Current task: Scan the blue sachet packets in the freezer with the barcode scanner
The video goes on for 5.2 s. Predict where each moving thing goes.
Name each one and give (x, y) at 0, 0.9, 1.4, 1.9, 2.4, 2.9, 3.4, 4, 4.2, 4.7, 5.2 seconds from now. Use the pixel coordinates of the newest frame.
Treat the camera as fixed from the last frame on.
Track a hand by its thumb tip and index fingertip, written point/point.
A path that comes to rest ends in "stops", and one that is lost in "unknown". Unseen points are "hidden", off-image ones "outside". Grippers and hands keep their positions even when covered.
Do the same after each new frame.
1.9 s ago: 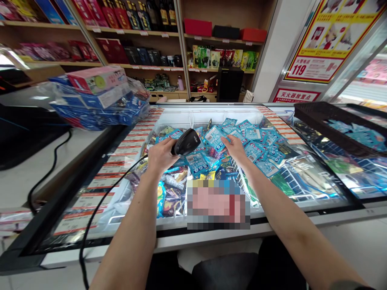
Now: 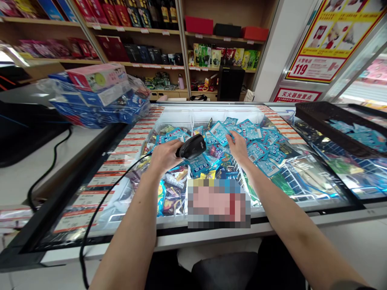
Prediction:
black barcode scanner: (192, 147) (175, 135) (175, 135) (177, 135) (180, 137) (180, 138) (183, 139) (190, 146) (191, 147) (190, 146) (185, 141)
blue sachet packet: hidden hidden hidden hidden (203, 147) (203, 147) (212, 138) (220, 133) (221, 132) (223, 130) (247, 124)
left hand: (181, 154)/(183, 149) (172, 145)/(167, 142) (172, 146)/(167, 143) (173, 146)/(168, 143) (175, 147)/(171, 143) (175, 148)/(171, 144) (176, 149)/(174, 143) (180, 154)/(181, 148) (181, 154)/(182, 150) (180, 153)/(182, 148) (176, 149)/(177, 143)
right hand: (227, 134)/(226, 132) (218, 144)/(215, 133) (208, 151)/(210, 141) (210, 148)/(208, 147) (214, 141)/(216, 141) (206, 154)/(213, 145) (218, 141)/(222, 136) (228, 136)/(231, 132) (228, 136)/(232, 132) (230, 135)/(235, 129) (251, 127)/(255, 124)

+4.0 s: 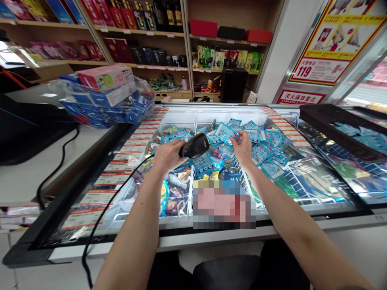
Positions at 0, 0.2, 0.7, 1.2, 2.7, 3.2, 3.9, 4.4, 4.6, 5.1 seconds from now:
black barcode scanner: (195, 147) (195, 147) (194, 146) (190, 142) (185, 139) (190, 142) (198, 148) stops
blue sachet packet: (225, 134) (226, 133) (228, 131) (252, 125) (255, 131) stops
blue sachet packet: (202, 164) (202, 164) (202, 164) (202, 164) (202, 158) (220, 135) stops
left hand: (185, 154)/(186, 149) (186, 155)/(186, 151) (185, 154)/(186, 148) (181, 150)/(182, 144) (180, 148)/(177, 144) (182, 151)/(182, 144) (187, 153)/(189, 149) stops
right hand: (232, 137)/(235, 134) (233, 137)/(236, 134) (235, 136)/(240, 130) (256, 129)/(259, 126) (206, 170)/(210, 157) (227, 139)/(228, 136) stops

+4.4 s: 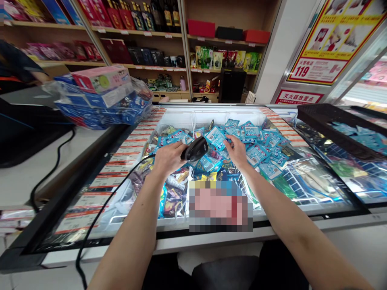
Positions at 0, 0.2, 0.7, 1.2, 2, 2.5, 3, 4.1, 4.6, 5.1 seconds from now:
black barcode scanner: (195, 150) (195, 150) (195, 150) (192, 146) (186, 142) (184, 140) (177, 137) (171, 135) (173, 136) (193, 147)
blue sachet packet: (216, 138) (216, 138) (216, 138) (226, 131) (268, 130) hidden hidden hidden hidden hidden
blue sachet packet: hidden hidden hidden hidden hidden hidden hidden hidden (204, 151) (224, 139)
left hand: (184, 154)/(186, 151) (184, 154)/(186, 151) (184, 154)/(186, 151) (181, 152)/(183, 148) (178, 151)/(179, 144) (178, 150)/(176, 141) (174, 148)/(170, 138) (168, 146)/(163, 140) (169, 146)/(165, 141) (184, 154)/(185, 146)
right hand: (225, 141)/(225, 137) (225, 140)/(224, 137) (225, 141)/(224, 137) (234, 135)/(235, 131) (264, 130)/(270, 127) (213, 148)/(212, 142) (195, 165)/(201, 152) (190, 167)/(183, 148) (201, 150)/(206, 140) (230, 140)/(235, 137)

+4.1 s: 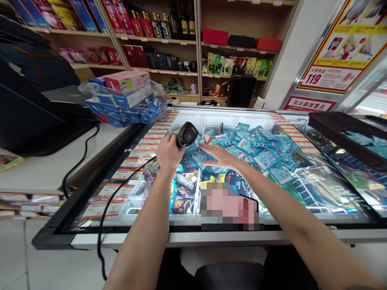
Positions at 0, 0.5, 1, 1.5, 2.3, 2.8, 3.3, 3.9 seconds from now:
black barcode scanner: (187, 135) (189, 135) (206, 147) (211, 150) (212, 151) (213, 151) (212, 151) (208, 148)
blue sachet packet: hidden (216, 151) (236, 141) (238, 140) (237, 140) (237, 140) (237, 141) (255, 132)
left hand: (184, 144)/(179, 139) (185, 145)/(181, 140) (198, 153)/(199, 146) (202, 154)/(204, 147) (204, 155)/(204, 149) (204, 155)/(204, 149) (204, 155)/(205, 150) (200, 153)/(200, 148)
right hand: (204, 165)/(198, 147) (213, 150)/(218, 141) (243, 142)/(247, 140) (243, 141)/(247, 139) (243, 141)/(247, 140) (243, 141)/(246, 138) (243, 141)/(247, 139) (254, 136)/(261, 129)

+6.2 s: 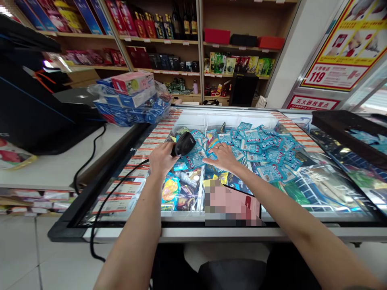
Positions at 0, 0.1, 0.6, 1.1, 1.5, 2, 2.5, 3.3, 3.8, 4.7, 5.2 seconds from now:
black barcode scanner: (184, 144) (184, 144) (190, 145) (204, 148) (208, 148) (211, 148) (213, 151) (210, 150) (195, 144) (189, 146) (189, 145)
blue sachet packet: (210, 153) (210, 152) (224, 143) (231, 141) (230, 141) (229, 141) (230, 140) (234, 139) hidden hidden hidden
left hand: (178, 153)/(176, 147) (178, 153)/(176, 147) (182, 153)/(181, 148) (193, 155)/(196, 148) (198, 155)/(201, 149) (200, 154)/(203, 150) (201, 157)/(206, 151) (199, 154)/(202, 150) (186, 152)/(186, 147) (181, 154)/(181, 148) (181, 153)/(181, 148)
right hand: (203, 161)/(209, 154) (200, 164)/(207, 154) (229, 149)/(233, 149) (237, 147)/(239, 147) (236, 146)/(235, 145) (236, 146)/(234, 146) (238, 146)/(236, 144) (242, 144)/(241, 140) (241, 143)/(245, 133) (240, 143)/(241, 138) (238, 145)/(236, 142)

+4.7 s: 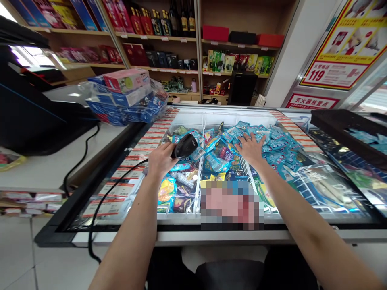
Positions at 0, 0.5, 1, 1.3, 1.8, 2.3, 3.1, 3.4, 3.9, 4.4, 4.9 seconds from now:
black barcode scanner: (185, 147) (185, 145) (184, 146) (182, 143) (167, 137) (161, 137) (170, 140) (185, 146) (197, 144) (207, 143) (214, 147)
blue sachet packet: hidden hidden hidden hidden hidden hidden hidden hidden hidden (230, 155) (243, 141)
large heap of blue sachets: (270, 147) (270, 146) (279, 148) (275, 149) stops
small bunch of blue sachets: (195, 153) (195, 153) (195, 153) (195, 153) (195, 153) (177, 148) (199, 152) (215, 152) (230, 147) (245, 141) (245, 141)
left hand: (176, 154)/(176, 149) (176, 154)/(176, 148) (175, 154)/(175, 148) (173, 153)/(173, 147) (164, 148)/(160, 143) (158, 148)/(153, 141) (165, 151)/(162, 145) (176, 155)/(176, 147) (188, 153)/(189, 145) (199, 152)/(200, 144) (203, 153)/(206, 146)
right hand: (237, 143)/(239, 138) (235, 145)/(234, 142) (245, 143)/(243, 142) (243, 141)/(243, 137) (200, 146)/(201, 135) (171, 154)/(171, 140) (192, 155)/(193, 142) (208, 148)/(209, 136) (224, 155)/(231, 146) (226, 162)/(234, 153) (244, 146)/(247, 138)

